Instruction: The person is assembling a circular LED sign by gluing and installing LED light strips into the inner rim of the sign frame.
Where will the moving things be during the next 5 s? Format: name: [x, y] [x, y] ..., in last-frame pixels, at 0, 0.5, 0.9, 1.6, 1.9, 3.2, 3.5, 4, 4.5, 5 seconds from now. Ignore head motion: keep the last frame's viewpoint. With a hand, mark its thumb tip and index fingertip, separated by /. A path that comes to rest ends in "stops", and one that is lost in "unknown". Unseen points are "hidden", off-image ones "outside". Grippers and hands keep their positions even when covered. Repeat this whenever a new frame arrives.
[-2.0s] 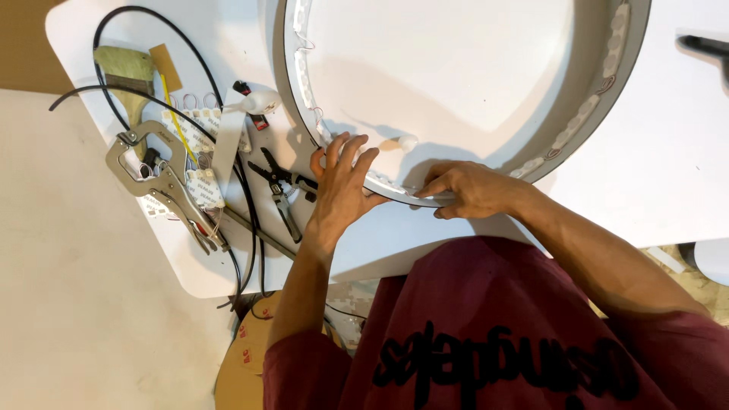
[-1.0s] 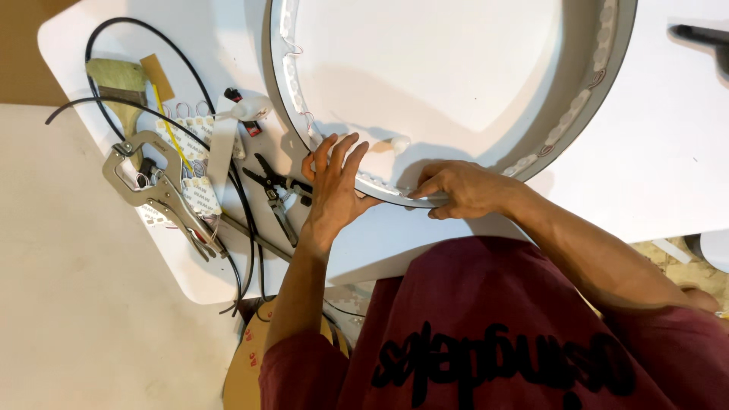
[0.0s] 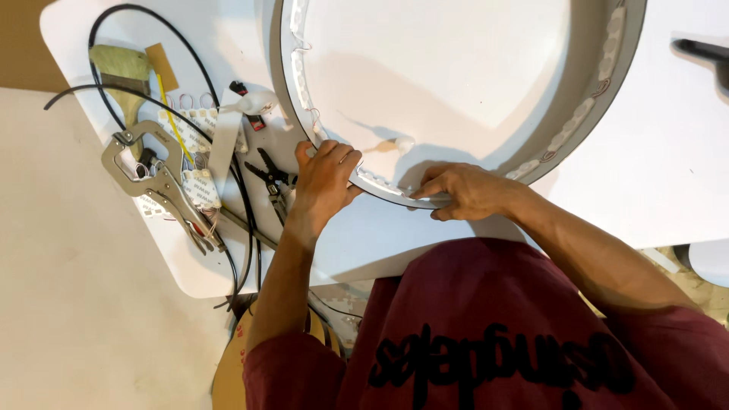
round gray-rimmed LED sign frame: [454, 80] [455, 80] [449, 80] [442, 82] [437, 80] [427, 89] [423, 89] stops
left hand: [360, 186]/[358, 157] [361, 183]/[354, 158] [363, 188]/[356, 165] [389, 195]/[377, 183] [418, 196]/[402, 186] [389, 197]/[397, 192] [379, 197]/[390, 192] [381, 196]/[393, 197] stops
right hand: [434, 216]/[410, 199] [434, 216]/[412, 199] [440, 218]/[417, 203] [474, 205]/[442, 201] [463, 198]/[452, 188] [412, 187]/[410, 192] [411, 192]/[406, 194] [420, 196]/[411, 197] [418, 193]/[410, 192] [402, 192]/[401, 189]

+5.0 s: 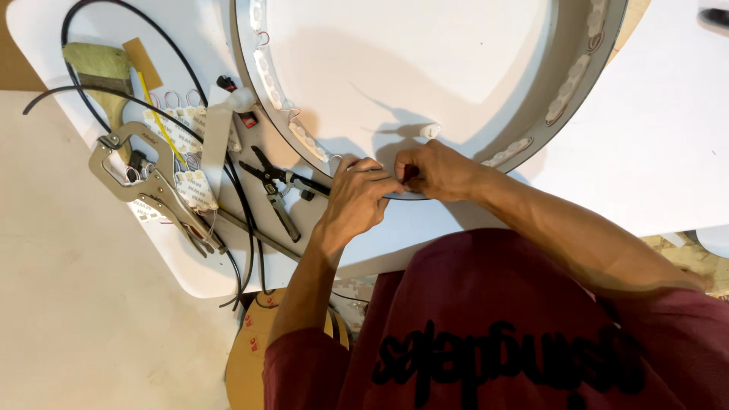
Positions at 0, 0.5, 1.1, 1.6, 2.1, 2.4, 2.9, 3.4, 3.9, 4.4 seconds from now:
white glue bottle with orange label: [429, 131] [429, 131] [429, 131] [429, 131] [429, 131] [429, 131] [429, 131] [425, 100] [470, 140] [470, 154]
right hand: [407, 187]/[406, 184] [404, 187]/[401, 189] [400, 181]/[400, 181] [404, 178]/[403, 174] [401, 185]/[401, 176] [403, 187]/[402, 176] [405, 187]/[406, 176] [416, 122]/[432, 84] [470, 161]/[462, 138] [479, 160]/[466, 152]

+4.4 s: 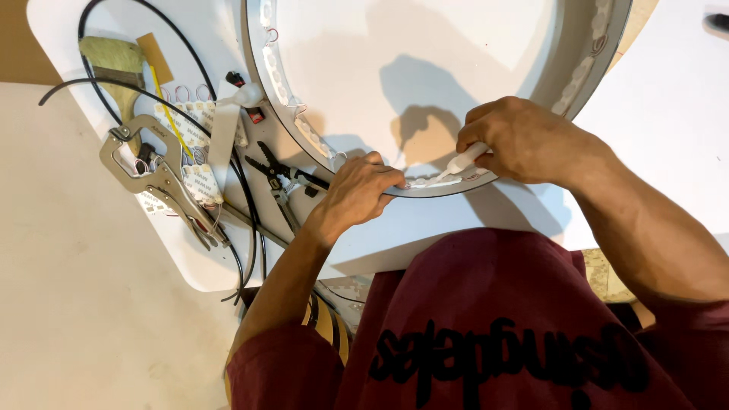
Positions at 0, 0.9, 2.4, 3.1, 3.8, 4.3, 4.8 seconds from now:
white glue bottle with orange label: [468, 157] [475, 134] [386, 145] stops
left hand: [390, 194]/[399, 190] [390, 192]/[399, 190] [387, 189]/[395, 191] [388, 190]/[393, 185] [388, 190]/[391, 181] [389, 192]/[394, 175] [381, 187]/[395, 172]
right hand: [477, 163]/[465, 156] [477, 145]/[466, 134] [421, 191]/[407, 193] [429, 223]/[403, 188] [435, 196]/[413, 192] [423, 202]/[407, 193] [426, 201]/[407, 194]

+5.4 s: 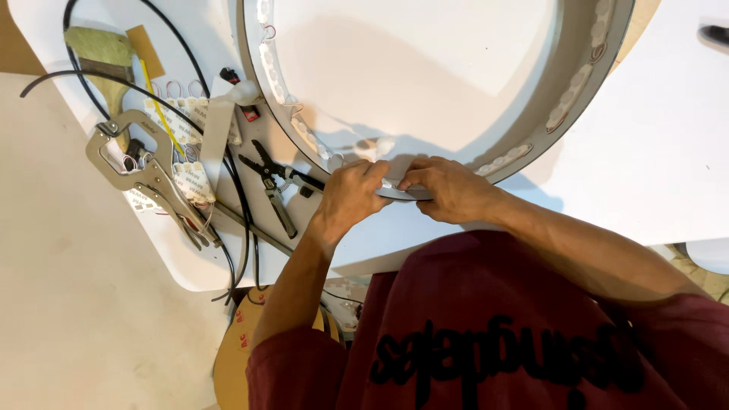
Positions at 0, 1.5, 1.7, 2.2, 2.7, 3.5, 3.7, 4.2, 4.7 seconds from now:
round gray-rimmed LED sign frame: [433, 77] [434, 81] [434, 79] [439, 68] [458, 80] [454, 86] stops
left hand: [381, 182]/[387, 171] [383, 190]/[390, 189] [384, 190]/[388, 188] [341, 169]/[332, 154] [412, 176]/[411, 174] [406, 181]/[412, 186] [407, 182]/[415, 187] [415, 187]/[416, 187] [416, 183]/[420, 188]
right hand: [420, 204]/[404, 192] [417, 204]/[404, 194] [418, 206]/[409, 193] [429, 201]/[405, 191] [469, 202]/[456, 181] [430, 186]/[433, 195] [433, 182]/[435, 192] [423, 179]/[421, 183] [420, 179]/[414, 181]

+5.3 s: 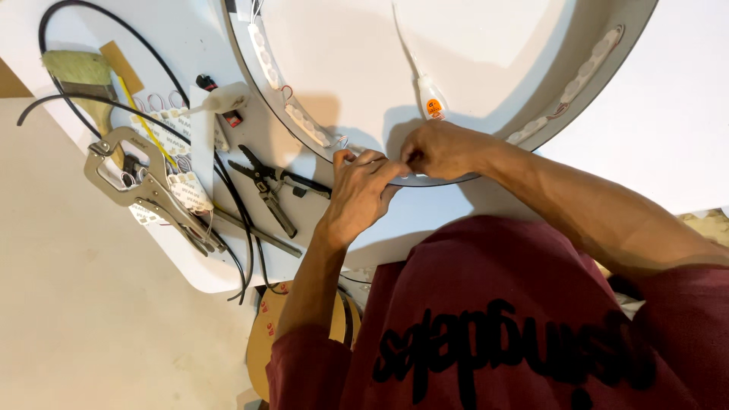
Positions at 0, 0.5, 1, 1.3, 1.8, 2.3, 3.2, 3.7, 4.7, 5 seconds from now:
white glue bottle with orange label: [432, 99] [432, 99] [432, 99] [432, 99] [432, 99] [429, 96] [475, 140] [461, 154] [418, 110] [372, 134]
right hand: [406, 167]/[406, 174] [410, 173]/[411, 178] [408, 172]/[407, 174] [411, 171]/[409, 173] [411, 169]/[410, 171] [429, 116]/[443, 88] [479, 150]/[464, 138] [468, 155]/[450, 149] [416, 128]/[401, 107] [386, 135]/[378, 122]

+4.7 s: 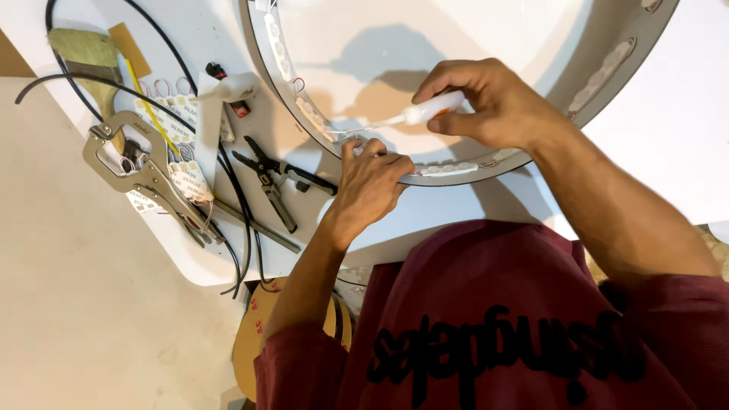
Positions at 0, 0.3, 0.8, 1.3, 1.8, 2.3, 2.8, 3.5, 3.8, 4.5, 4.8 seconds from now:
white glue bottle with orange label: [434, 108] [384, 131] [378, 101] [381, 96] stops
right hand: [430, 127]/[417, 104] [396, 133]/[390, 120] [387, 106]/[387, 95] [427, 176]/[419, 171] [442, 191]/[418, 177] [446, 185]/[423, 178] [444, 186]/[421, 179] [441, 190]/[425, 178] stops

